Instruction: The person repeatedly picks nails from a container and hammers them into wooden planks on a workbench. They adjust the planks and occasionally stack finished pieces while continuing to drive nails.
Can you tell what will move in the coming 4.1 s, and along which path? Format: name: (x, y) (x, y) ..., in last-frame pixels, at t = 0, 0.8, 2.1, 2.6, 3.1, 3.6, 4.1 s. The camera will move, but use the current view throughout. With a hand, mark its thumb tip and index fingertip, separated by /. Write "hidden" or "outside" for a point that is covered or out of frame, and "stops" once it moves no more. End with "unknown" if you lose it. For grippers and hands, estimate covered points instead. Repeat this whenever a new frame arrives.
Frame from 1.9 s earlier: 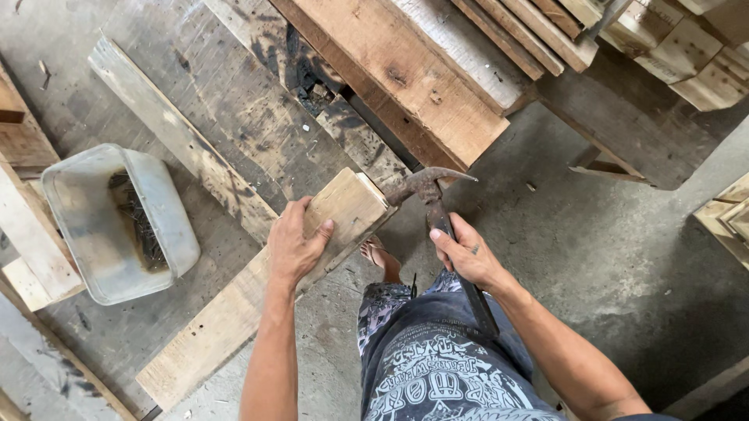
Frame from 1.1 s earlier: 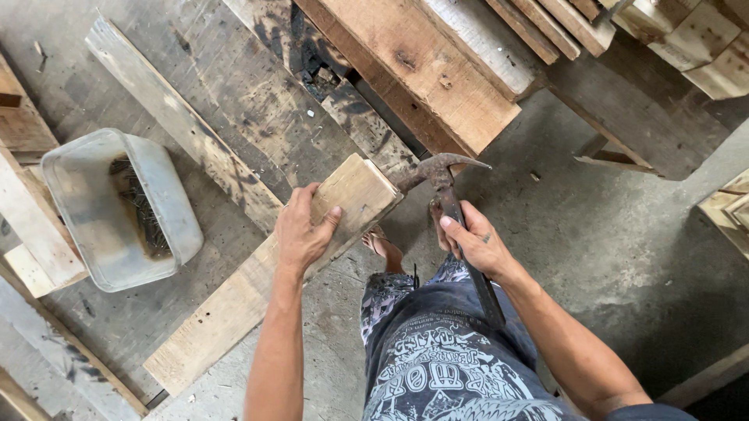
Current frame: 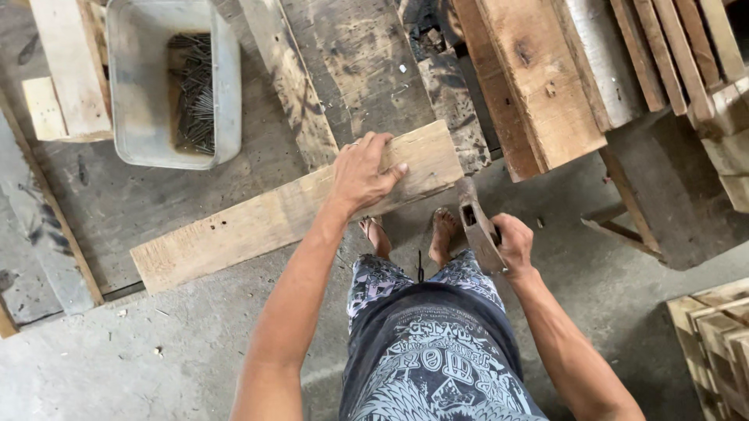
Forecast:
claw hammer: (480, 230) (491, 226) (491, 224) (532, 219) (519, 197) (524, 194) (522, 189)
long pale plank with two holes: (298, 206) (299, 207) (297, 208) (292, 208) (278, 215) (270, 217) (270, 217)
right hand: (483, 233)/(494, 226) (485, 230)/(493, 225) (491, 232)/(502, 225) (507, 233)/(519, 217) (513, 228)/(527, 222) (513, 220)/(527, 219) (505, 216)/(522, 212)

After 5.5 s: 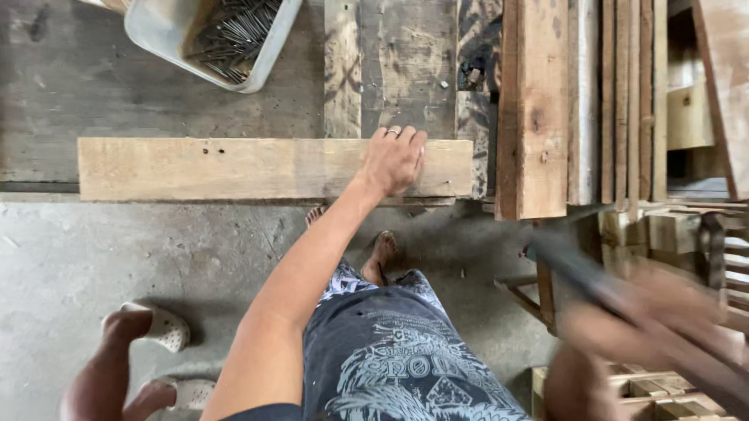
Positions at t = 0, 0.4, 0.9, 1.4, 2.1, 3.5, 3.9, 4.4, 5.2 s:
claw hammer: (638, 313) (655, 302) (492, 218) (504, 223) (499, 230) (522, 191) (484, 194) (495, 193) (656, 292)
steel nail: hidden hidden hidden hidden (195, 15) (440, 162) (441, 166) stops
left hand: (421, 154)/(418, 145) (425, 155)/(421, 146) (411, 131)/(412, 107) (229, 76)/(223, 51) (210, 21)/(212, 13) (444, 171)/(447, 162) (397, 209)/(404, 143) (397, 208)/(404, 143) (402, 212)/(407, 145)
right hand: (618, 291)/(636, 277) (594, 272)/(612, 261) (479, 236)/(509, 212) (483, 237)/(498, 240) (478, 243)/(491, 239) (499, 227)/(518, 226) (469, 215)/(491, 214) (475, 216)/(503, 200) (627, 269)/(660, 254)

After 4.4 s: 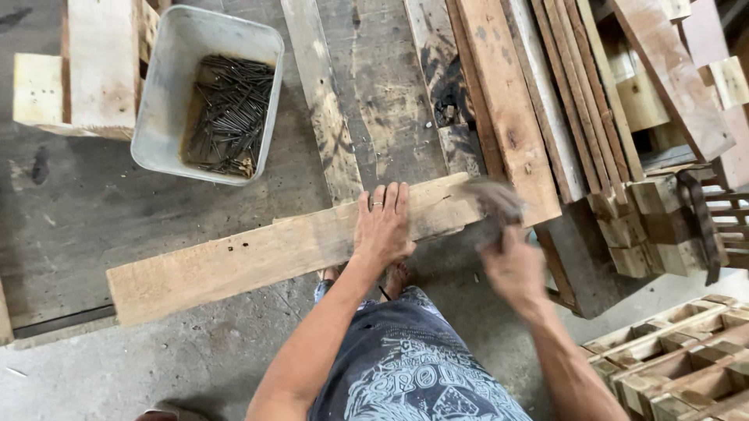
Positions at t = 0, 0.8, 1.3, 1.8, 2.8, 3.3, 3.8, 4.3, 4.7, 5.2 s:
claw hammer: (500, 213) (673, 275) (653, 263) (601, 232) (533, 221) (494, 211) (439, 136) (404, 142) stops
long pale plank with two holes: (296, 247) (296, 249) (294, 252) (290, 255) (295, 255) (303, 249) (316, 237) (320, 240) (325, 231) (304, 235)
left hand: (410, 244)/(402, 184) (415, 246)/(405, 185) (420, 247)/(408, 187) (423, 246)/(411, 188) (420, 231)/(415, 184) (426, 249)/(413, 187) (250, 218)/(222, 202) (305, 211)/(273, 215) (306, 203)/(283, 221) (156, 314)/(88, 294)
right hand: (486, 236)/(506, 214) (640, 257)/(662, 237) (628, 236)/(649, 242) (566, 244)/(578, 243) (517, 241)/(529, 238) (498, 246)/(509, 229) (439, 158)/(451, 139) (388, 218)/(380, 186) (383, 209)/(381, 187) (314, 137)/(308, 128)

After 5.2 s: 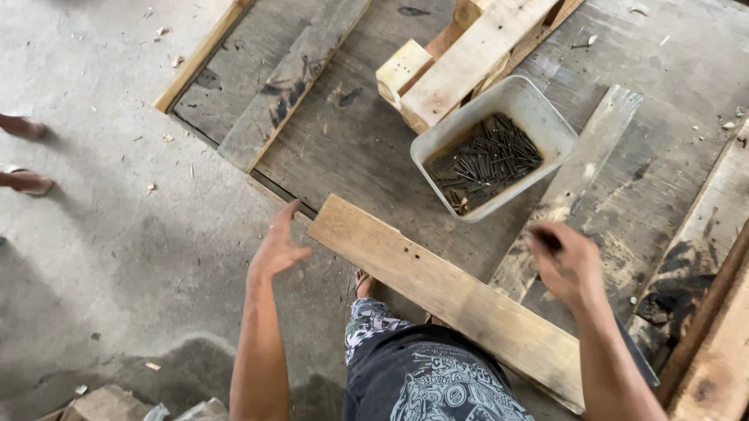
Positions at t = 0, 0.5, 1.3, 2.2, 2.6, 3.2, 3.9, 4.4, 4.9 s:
long pale plank with two holes: (451, 296) (444, 285) (485, 307) (474, 300) (473, 297) (474, 295) (471, 297) (487, 300) (457, 288)
steel nail: hidden hidden (445, 236) (446, 223) stops
left hand: (312, 246)/(296, 198) (328, 252)/(338, 188) (371, 257)/(387, 224) (346, 260)/(362, 207) (347, 262)/(362, 205) (345, 259)/(363, 204) (350, 260)/(368, 202) (336, 248)/(336, 212) (348, 233)/(342, 230)
right hand: (531, 242)/(532, 230) (460, 186)/(463, 176) (438, 236)/(446, 236) (440, 224)/(448, 225) stops

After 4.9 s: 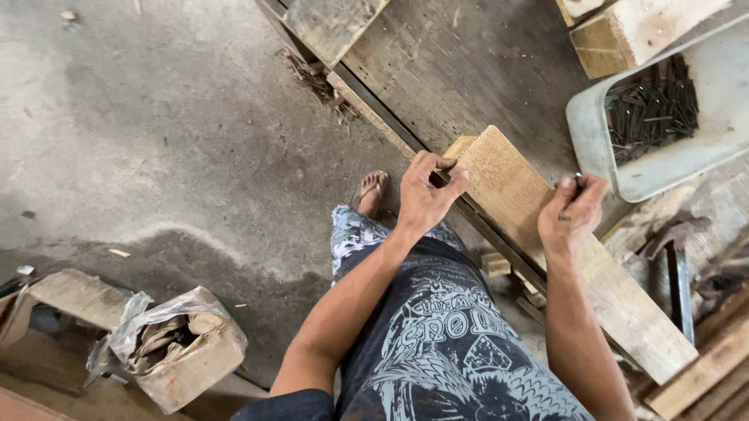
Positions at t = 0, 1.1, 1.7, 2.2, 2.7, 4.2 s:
claw hammer: (679, 269) (679, 269) (679, 269) (673, 250) hidden (531, 244)
steel nail: (578, 178) (515, 177) (482, 177) (478, 176) (474, 170) (484, 193)
left hand: (467, 176)/(452, 167) (475, 178)/(491, 156) (477, 169)/(474, 166) (470, 168)/(467, 168) (468, 165)/(470, 158) (460, 149)/(472, 130)
right hand: (571, 178)/(579, 180) (493, 169)/(494, 158) (633, 194)/(644, 180) (655, 251)/(679, 252) unknown

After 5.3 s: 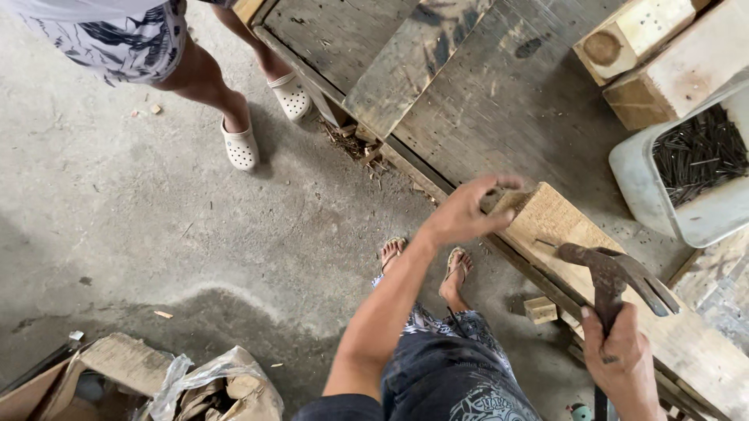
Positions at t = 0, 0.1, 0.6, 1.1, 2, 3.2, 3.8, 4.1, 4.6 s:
claw hammer: (609, 298) (609, 298) (607, 301) (606, 304) (606, 307) (587, 304) (568, 297) outside outside
long pale plank with two holes: (650, 316) (650, 316) (650, 320) (650, 319) (651, 315) (662, 323) (675, 330) (673, 326) (676, 331)
small wooden block: (510, 205) (507, 212) (501, 221) (499, 228) (498, 226) hidden hidden hidden hidden
left hand: (513, 218)/(518, 182) (504, 251)/(515, 190) (504, 253)/(530, 190) (505, 257)/(533, 197) (505, 256)/(531, 195) (545, 199)/(515, 199) (544, 195)/(514, 192) stops
right hand: (587, 313)/(611, 318) (587, 314)/(612, 321) (584, 319)/(608, 325) (583, 322)/(606, 331) (582, 319)/(608, 331) (562, 319)/(581, 322) (545, 314)/(555, 321) outside/(658, 397) outside

